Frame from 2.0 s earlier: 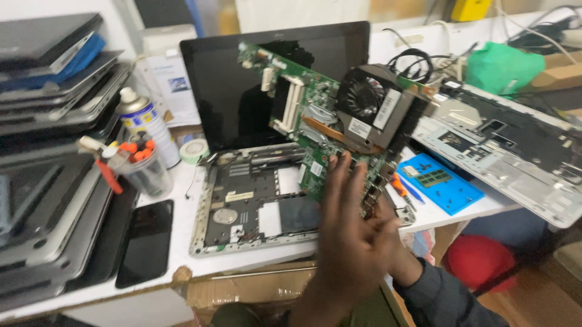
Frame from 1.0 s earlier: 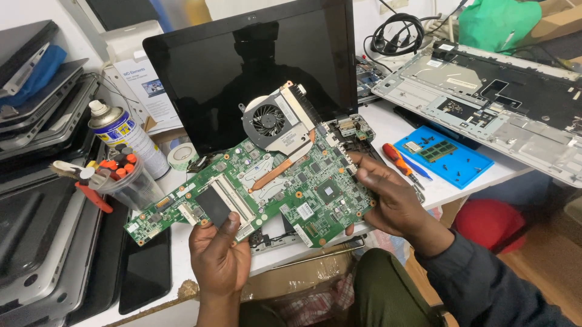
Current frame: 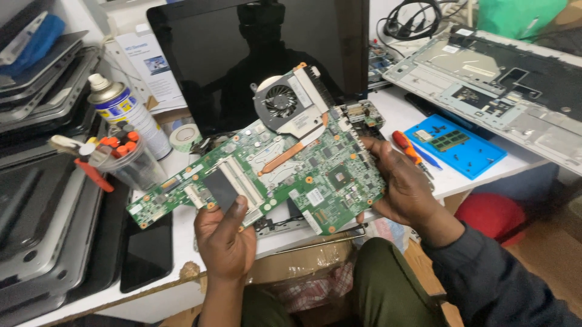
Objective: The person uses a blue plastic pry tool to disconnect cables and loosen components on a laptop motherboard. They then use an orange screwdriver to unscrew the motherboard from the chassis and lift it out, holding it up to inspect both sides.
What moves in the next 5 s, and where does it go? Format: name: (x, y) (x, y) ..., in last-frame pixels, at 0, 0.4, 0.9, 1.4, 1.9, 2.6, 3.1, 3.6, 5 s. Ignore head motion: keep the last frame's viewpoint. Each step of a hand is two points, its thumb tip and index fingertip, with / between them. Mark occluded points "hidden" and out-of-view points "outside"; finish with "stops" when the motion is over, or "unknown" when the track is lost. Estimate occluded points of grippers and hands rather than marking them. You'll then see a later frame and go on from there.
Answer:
left hand: (239, 202)/(232, 186) (235, 203)/(226, 199) (234, 206)/(223, 198) (236, 203)/(228, 183) (237, 205)/(233, 190) (243, 211)/(235, 195) (252, 205)/(255, 207) (251, 206)/(242, 227) (243, 206)/(244, 199)
right hand: (384, 144)/(341, 146) (390, 143)/(348, 142) (387, 146)/(344, 144) (384, 150)/(348, 148) (380, 151)/(347, 149) (362, 164)/(341, 163) (366, 160)/(351, 152) (361, 165)/(344, 159) (355, 179)/(335, 156)

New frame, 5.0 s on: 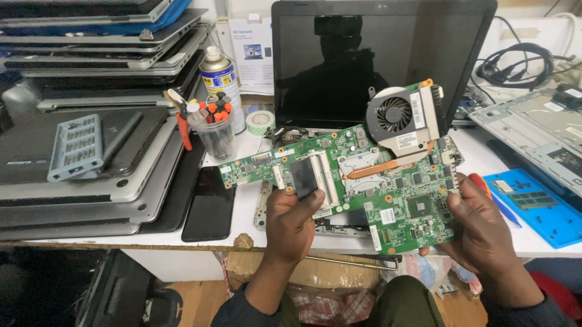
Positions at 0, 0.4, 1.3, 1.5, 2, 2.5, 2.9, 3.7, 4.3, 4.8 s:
green motherboard with fan: (364, 173) (364, 172) (327, 166) (319, 163) (340, 148) (316, 181) (301, 152) (295, 150) (300, 155) (304, 157)
orange and red screwdriver: (481, 185) (481, 185) (481, 185) (481, 185) (481, 185) (481, 185) (481, 185) (479, 186) (521, 114) (423, 3)
black laptop screen lid: (377, 64) (377, 64) (377, 64) (377, 64) (377, 64) (377, 64) (377, 64) (377, 64) (377, 64) (368, 57)
left hand: (316, 195)/(318, 189) (309, 219)/(290, 218) (318, 191)/(303, 157) (323, 194)/(311, 190) (312, 223)/(303, 216) (246, 210)/(262, 175) (277, 195)/(273, 167) (282, 200)/(278, 196) (287, 196)/(280, 197) (287, 197)/(291, 197)
right hand: (448, 201)/(424, 174) (442, 211)/(434, 168) (451, 196)/(414, 177) (436, 210)/(404, 188) (410, 240)/(402, 191) (413, 242)/(399, 203) (421, 214)/(421, 164) (477, 189)/(478, 174) (518, 115)/(509, 117) (425, 18)/outside

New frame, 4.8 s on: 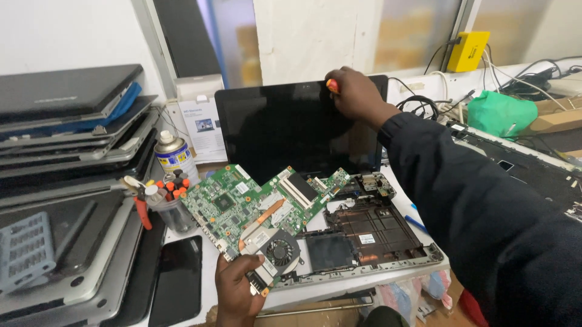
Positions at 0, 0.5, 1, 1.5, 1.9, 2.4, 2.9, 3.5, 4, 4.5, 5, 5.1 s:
green motherboard with fan: (264, 216) (273, 212) (274, 210) (297, 256) (318, 286) (326, 319) (330, 309) (330, 267) (325, 255) (319, 253) stops
orange and red screwdriver: (333, 86) (364, 118) (365, 115) (420, 237) (379, 268) (375, 313) (367, 314) (353, 245) (357, 220) (356, 221) (344, 218) (335, 220)
black laptop screen lid: (300, 129) (293, 145) (294, 140) (311, 140) stops
left hand: (254, 258)/(258, 257) (256, 251)/(248, 251) (257, 252)/(255, 256) (279, 296)/(282, 305) outside outside outside outside/(319, 313) (307, 273)/(309, 274) (291, 274)/(286, 314) (321, 303)/(292, 241) (330, 316)/(295, 240)
right hand: (337, 95)/(328, 81) (359, 119)/(351, 107) (359, 116)/(348, 94) (415, 223)/(409, 225) (375, 281)/(373, 252) (369, 321)/(368, 292) (361, 323)/(357, 296) (345, 253)/(337, 236) (353, 215)/(352, 193) (351, 217)/(350, 196) (337, 220)/(332, 195) (330, 220)/(323, 195)

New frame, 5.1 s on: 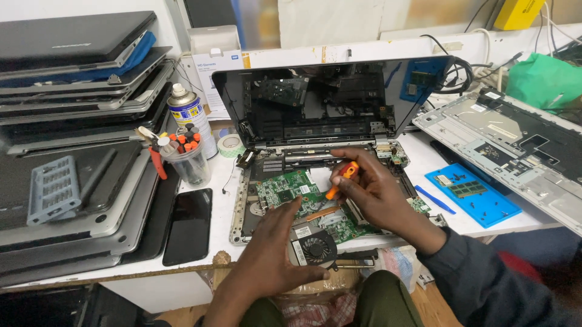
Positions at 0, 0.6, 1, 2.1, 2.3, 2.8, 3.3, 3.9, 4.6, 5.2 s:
orange and red screwdriver: (341, 182) (313, 180) (312, 179) (312, 181) (311, 184) (309, 185) (305, 188) (309, 188) stops
left hand: (327, 270)/(300, 199) (323, 270)/(294, 203) (323, 270)/(293, 202) (323, 270)/(294, 203) (323, 270)/(294, 203) (324, 269)/(293, 203) (324, 273)/(277, 195) (326, 271)/(283, 195) stops
right hand: (336, 181)/(331, 156) (306, 181)/(297, 165) (304, 180)/(296, 164) (299, 186)/(304, 176) (297, 187)/(307, 178) (297, 192)/(305, 182) (299, 190)/(298, 184) (300, 191)/(297, 191) (319, 188)/(295, 191) (306, 191)/(295, 188)

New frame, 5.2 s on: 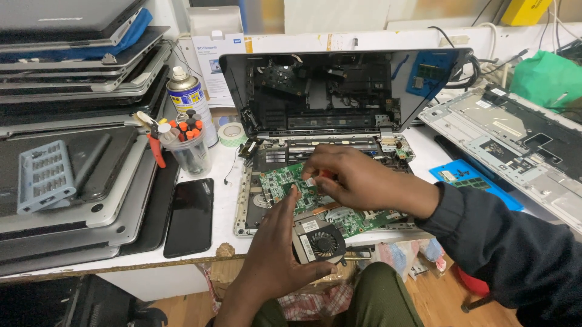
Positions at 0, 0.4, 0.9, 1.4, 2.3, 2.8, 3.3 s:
orange and red screwdriver: (324, 180) (323, 182) (325, 182) (325, 180) (324, 181) (335, 171) (330, 173)
right hand: (317, 184)/(306, 181) (333, 188)/(312, 185) (325, 179)/(316, 178) (324, 181)/(317, 181) (316, 187)/(313, 183) (329, 170)/(326, 171) (324, 173)/(321, 173)

